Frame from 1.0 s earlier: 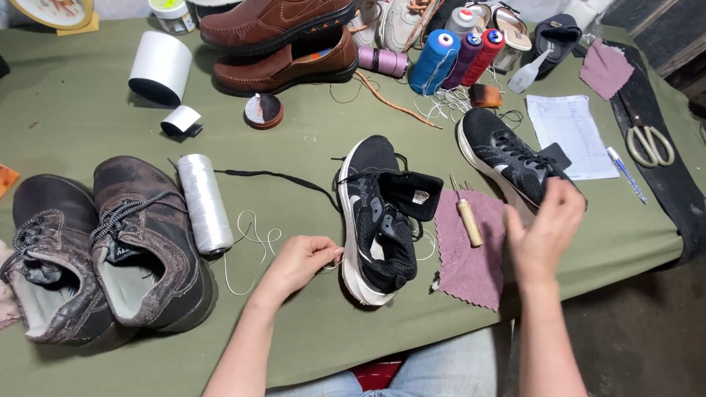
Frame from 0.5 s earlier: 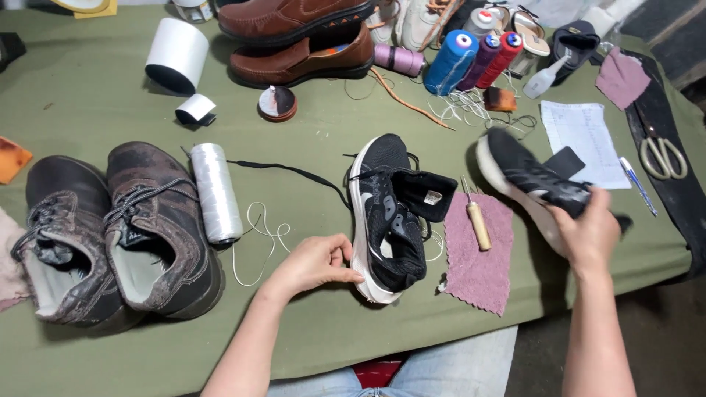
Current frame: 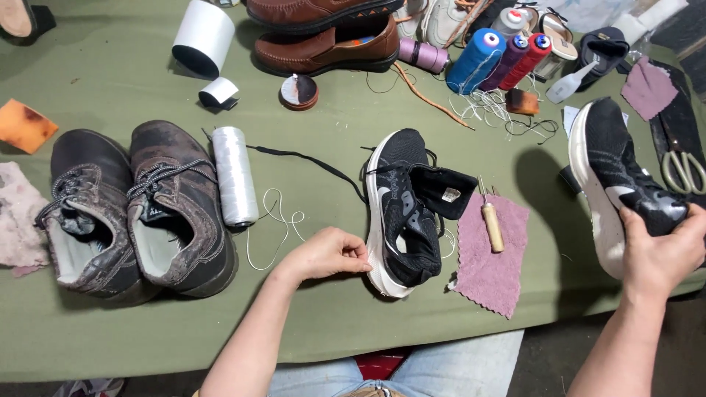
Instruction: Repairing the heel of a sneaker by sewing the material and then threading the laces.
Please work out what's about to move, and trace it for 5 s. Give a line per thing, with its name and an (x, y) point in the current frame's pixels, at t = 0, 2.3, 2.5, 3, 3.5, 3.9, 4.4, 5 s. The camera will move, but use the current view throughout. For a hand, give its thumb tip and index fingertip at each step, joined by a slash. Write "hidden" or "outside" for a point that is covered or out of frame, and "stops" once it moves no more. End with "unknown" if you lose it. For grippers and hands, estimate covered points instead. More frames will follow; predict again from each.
black laced sneaker: (618, 182) (571, 204) stops
pink cloth with zigzag edge: (490, 258) (489, 259) (487, 262) (483, 260) (478, 263) (478, 251) (470, 276) (470, 276)
strand of white thread: (276, 223) (287, 242) (287, 242) (277, 240) stops
left hand: (369, 267)/(359, 268) (76, 241)/(34, 257) (316, 222)/(314, 202) (365, 244)/(368, 241) (354, 233)/(356, 233) (356, 233)/(357, 235) (351, 228)/(347, 236) (347, 222)/(347, 228)
right hand: (624, 207)/(682, 208) (514, 218)/(509, 221) (509, 217)/(515, 201) (490, 206)/(495, 201) (476, 214)/(487, 213) (506, 193)/(501, 194) (498, 202)/(502, 182) (392, 239)/(397, 225)

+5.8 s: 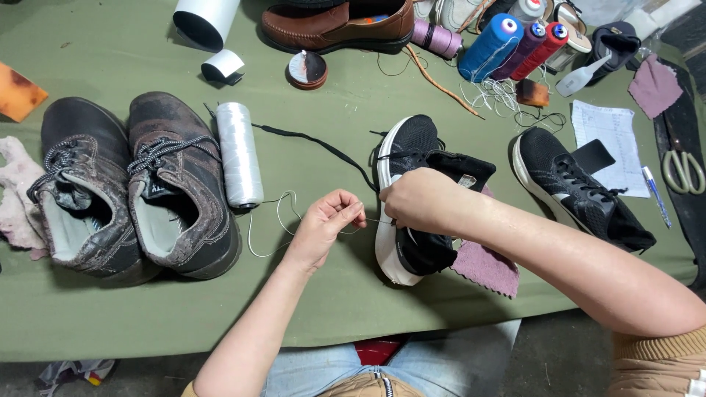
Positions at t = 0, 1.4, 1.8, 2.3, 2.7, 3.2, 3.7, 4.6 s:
black sneaker with loose laces: (413, 232) (396, 202) (400, 192) (392, 201) (392, 200) (387, 197) (393, 196) (362, 172)
pink thread snips: (393, 221) (452, 199) (444, 227) (519, 209) (523, 226) (460, 265) hidden hidden
strand of white thread: (281, 217) (403, 211) (298, 215) (412, 219) (399, 225) (396, 279) (380, 294) (383, 277)
left hand: (359, 204)/(360, 210) (366, 212)/(349, 230) (384, 223)/(380, 217) (347, 210)/(338, 207) (340, 213)/(335, 213) (335, 221)/(363, 182) (336, 225)/(363, 184) (330, 221)/(323, 230)
right hand: (400, 223)/(404, 216) (425, 217)/(424, 204) (405, 250)/(399, 234) (472, 221)/(473, 206) (477, 239)/(479, 228) (442, 276)/(419, 244) (381, 241)/(382, 237) (360, 205)/(367, 201)

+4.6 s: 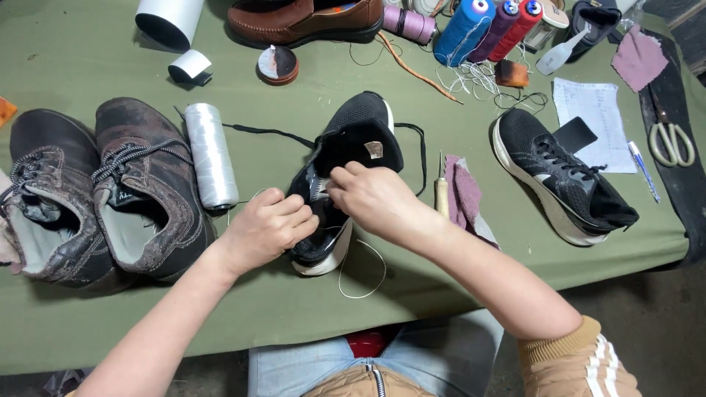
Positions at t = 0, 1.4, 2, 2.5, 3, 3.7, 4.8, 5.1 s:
black sneaker with loose laces: (336, 165) (349, 163) (347, 164) (346, 164) (348, 163) (364, 174) (356, 195) (355, 195)
pink thread snips: hidden hidden hidden hidden hidden (380, 226) (618, 148) hidden
strand of white thread: (362, 270) (359, 261) (358, 259) (358, 260) (357, 260) (365, 262) (249, 220) (249, 220)
left hand: (305, 217)/(298, 226) (302, 221)/(308, 217) (303, 206)/(311, 197) (304, 202)/(310, 197) (303, 201)/(309, 199) (359, 218)/(353, 221) (320, 242)/(307, 210) (330, 245)/(316, 204)
right hand: (334, 200)/(342, 195) (322, 211)/(329, 207) (322, 214)/(323, 203) (323, 215)/(335, 201) (322, 212)/(328, 206) (367, 245)/(355, 226) (589, 138)/(588, 143) (662, 11)/(644, 13)

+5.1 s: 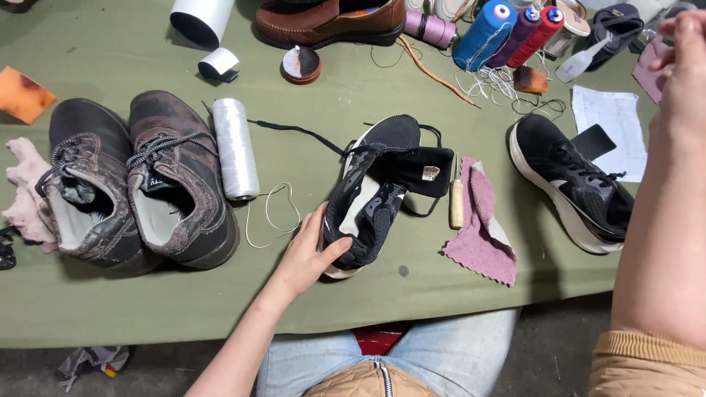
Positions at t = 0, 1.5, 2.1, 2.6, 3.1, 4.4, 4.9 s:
black sneaker with loose laces: (373, 193) (382, 196) (391, 192) (407, 190) (394, 191) stops
pink thread snips: hidden (480, 212) hidden hidden hidden (442, 135) (435, 160)
white thread spool: (235, 149) (235, 149) (235, 149) (230, 120) (274, 164) (320, 239) (319, 302)
strand of white thread: (272, 213) (289, 260) (264, 239) (258, 250) (289, 235) (407, 240) (352, 209)
left hand: (348, 240)/(334, 199) (318, 294)/(319, 293) (191, 237)/(186, 218) (263, 161)/(239, 110) (287, 173)/(260, 145) (315, 274)/(324, 213) (280, 343)/(331, 252)
right hand: (689, 20)/(670, 22) (462, 215)/(462, 206) (416, 253)/(420, 232) (431, 240)/(442, 228) (428, 249)/(434, 224) (412, 141)/(389, 149) (413, 167)/(396, 172)

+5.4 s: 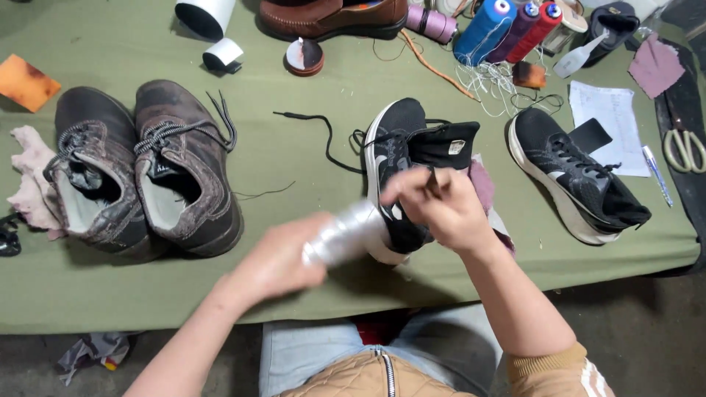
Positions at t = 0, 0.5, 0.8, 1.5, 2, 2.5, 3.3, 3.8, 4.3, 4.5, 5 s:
black sneaker with loose laces: (397, 165) (397, 165) (397, 165) (397, 165) (411, 176) (392, 176) (401, 182) (387, 178) (379, 176) (378, 174) (387, 168)
pink cloth with zigzag edge: (485, 193) (485, 193) (485, 193) (485, 193) (485, 193) (485, 193) (485, 193) (485, 193) (485, 193) (485, 193) (483, 212)
pink thread snips: (435, 184) (417, 186) (408, 222) hidden hidden (508, 191) stops
white thread spool: (344, 235) (374, 281) (312, 172) (266, 120) (258, 137) stops
strand of white thread: (368, 215) (382, 230) (355, 200) (300, 130) stops
left hand: (325, 273)/(335, 231) (327, 302)/(379, 253) (340, 232)/(309, 169) (264, 153)/(249, 109) (418, 201)/(381, 129) (362, 186)/(363, 150) (379, 194)/(396, 158) (386, 228)/(380, 223) (378, 218)/(384, 203) (377, 206)/(390, 155) (394, 184)/(417, 166)
right hand: (403, 192)/(384, 200) (393, 193)/(387, 202) (381, 223)/(367, 232) (530, 165)/(527, 154) (471, 178)/(485, 152) (395, 188)/(382, 174) (413, 188)/(427, 146) (434, 189)/(436, 163) (394, 204)/(405, 166) (413, 178)/(409, 160) (461, 227)/(486, 207)

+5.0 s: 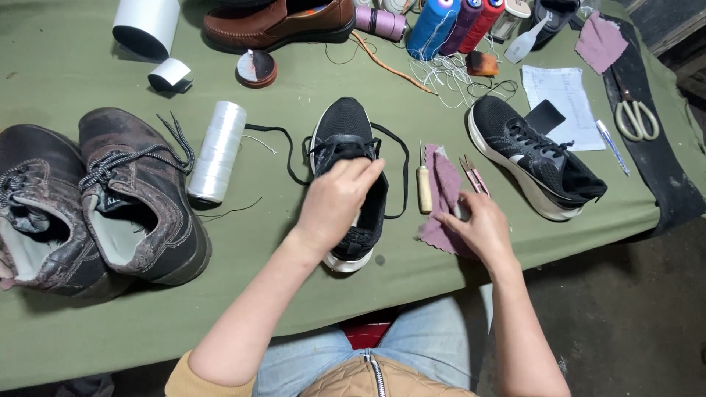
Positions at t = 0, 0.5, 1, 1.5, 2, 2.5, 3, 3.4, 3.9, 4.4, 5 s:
black sneaker with loose laces: (349, 171) (349, 184) (389, 161) (383, 189) (375, 169) (362, 159) (329, 146) (377, 146) (315, 100) (404, 162) (297, 151)
pink cloth with zigzag edge: (446, 204) (445, 178) hidden hidden hidden hidden hidden hidden (395, 198) (423, 187) (454, 176)
left hand: (361, 184)/(380, 164) (344, 147)/(343, 140) (389, 202)/(405, 182) (358, 192)/(378, 194) (351, 163)/(354, 144) (337, 149)/(339, 132) (307, 148)/(295, 117) (372, 175)/(354, 96) (325, 153)/(256, 66) (392, 223)/(381, 130) (250, 140)/(281, 128)
right hand: (435, 218)/(457, 196) (447, 199)/(453, 188) (366, 245)/(366, 235) (389, 228)/(386, 222) (386, 208)/(381, 203) (391, 215)/(382, 213) (381, 195)/(366, 194) (404, 194)/(386, 194) (424, 186)/(421, 173) (382, 222)/(364, 229) (471, 180)/(483, 156)

